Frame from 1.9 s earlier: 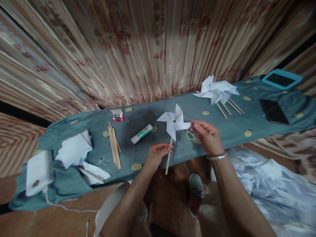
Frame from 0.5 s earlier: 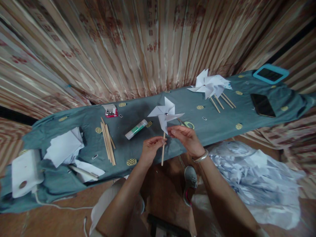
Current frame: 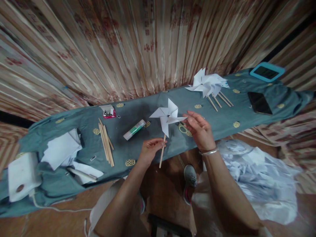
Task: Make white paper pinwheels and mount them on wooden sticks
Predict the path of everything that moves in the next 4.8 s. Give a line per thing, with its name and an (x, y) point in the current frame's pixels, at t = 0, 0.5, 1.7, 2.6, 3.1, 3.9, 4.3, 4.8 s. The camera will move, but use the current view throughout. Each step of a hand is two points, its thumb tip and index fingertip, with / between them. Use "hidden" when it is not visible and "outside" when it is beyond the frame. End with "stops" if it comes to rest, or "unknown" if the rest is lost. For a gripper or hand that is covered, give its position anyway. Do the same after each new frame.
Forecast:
white paper pinwheel on a wooden stick: (168, 118) (165, 118) (161, 117) (162, 118) (159, 117) (159, 118) (166, 121) (160, 120)
right hand: (187, 119)/(187, 113) (183, 122)/(181, 121) (173, 128)/(170, 129) (181, 123)/(180, 122) (174, 127)/(174, 127) (180, 123)/(178, 129) (188, 117)/(186, 111) (184, 118)/(181, 117)

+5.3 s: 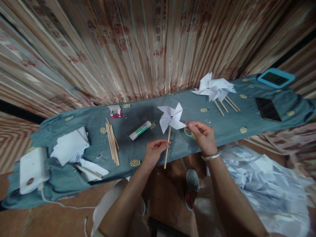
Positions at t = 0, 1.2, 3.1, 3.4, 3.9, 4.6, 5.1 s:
white paper pinwheel on a wooden stick: (171, 120) (166, 115) (213, 91) (217, 91) stops
left hand: (170, 143)/(169, 143) (167, 139)/(167, 138) (170, 146)/(172, 144) (172, 147)/(171, 150) (159, 218)/(176, 211) (61, 163)/(67, 168) (74, 156)/(78, 152)
right hand: (188, 124)/(186, 125) (171, 136)/(172, 141) (208, 105)/(215, 108) (169, 123)/(173, 124) (154, 134)/(154, 129) stops

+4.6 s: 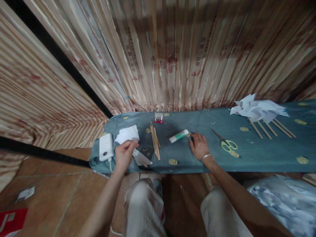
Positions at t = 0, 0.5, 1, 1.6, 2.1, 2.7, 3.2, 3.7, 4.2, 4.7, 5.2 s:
white paper square: hidden (128, 134) (128, 135) (202, 148) (202, 149) (196, 149) (197, 148) (196, 147) (196, 147) (197, 147) (200, 148)
left hand: (139, 141)/(139, 146) (131, 142)/(132, 141) (128, 139)/(129, 140) (200, 155)/(203, 157) (195, 157)/(197, 147) (191, 157)/(193, 153) (193, 157)/(198, 150) (198, 164)/(200, 151) (198, 165)/(199, 152) (197, 166)/(199, 152) (195, 166)/(198, 152)
right hand: (190, 140)/(190, 136) (190, 140)/(190, 137) (190, 140)/(190, 137) (215, 157)/(216, 141) (208, 149)/(207, 151) (201, 146)/(200, 148) (200, 145)/(199, 146) (199, 145)/(199, 146) (200, 145)/(199, 146) (199, 145)/(200, 142) (205, 149)/(210, 140)

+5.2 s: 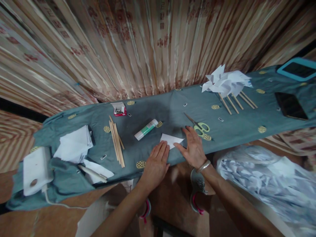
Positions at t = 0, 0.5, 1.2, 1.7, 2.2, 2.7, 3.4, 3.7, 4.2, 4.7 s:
white paper square: (170, 141) (169, 143) (170, 135) (172, 144) (170, 150) (166, 150) (165, 150) (165, 150) (166, 150) (164, 148)
left hand: (167, 163)/(169, 147) (157, 171)/(159, 156) (162, 159)/(162, 142) (171, 154)/(175, 150) (166, 162)/(169, 159) (160, 156)/(159, 147) (159, 155)/(158, 147) (158, 155)/(158, 147) (159, 155)/(161, 152) (169, 166)/(173, 153)
right hand: (176, 141)/(182, 129) (185, 139)/(183, 136) (178, 142)/(178, 142) (183, 159)/(173, 152) (181, 155)/(177, 155) (175, 149)/(178, 151) (173, 147)/(178, 151) stops

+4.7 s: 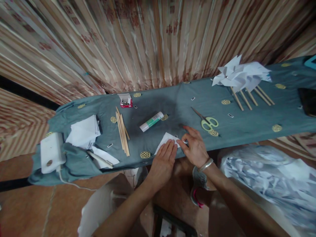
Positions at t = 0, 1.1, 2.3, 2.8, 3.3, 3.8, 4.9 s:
white paper square: (168, 140) (170, 143) (183, 138) (168, 124) (158, 118) (146, 114) (155, 118)
green-handled scissors: (205, 120) (205, 120) (205, 120) (203, 119) (196, 119) (181, 142) (175, 149)
left hand: (172, 158)/(177, 146) (151, 168)/(158, 154) (181, 140)/(176, 144) (162, 126)/(160, 126) (151, 120)/(150, 119) (141, 118)/(141, 116) (150, 122)/(148, 121)
right hand: (177, 140)/(181, 144) (193, 140)/(189, 136) (202, 134)/(198, 131) (209, 124)/(206, 119) (195, 121)/(197, 114) (180, 146)/(172, 139) (172, 158)/(165, 149)

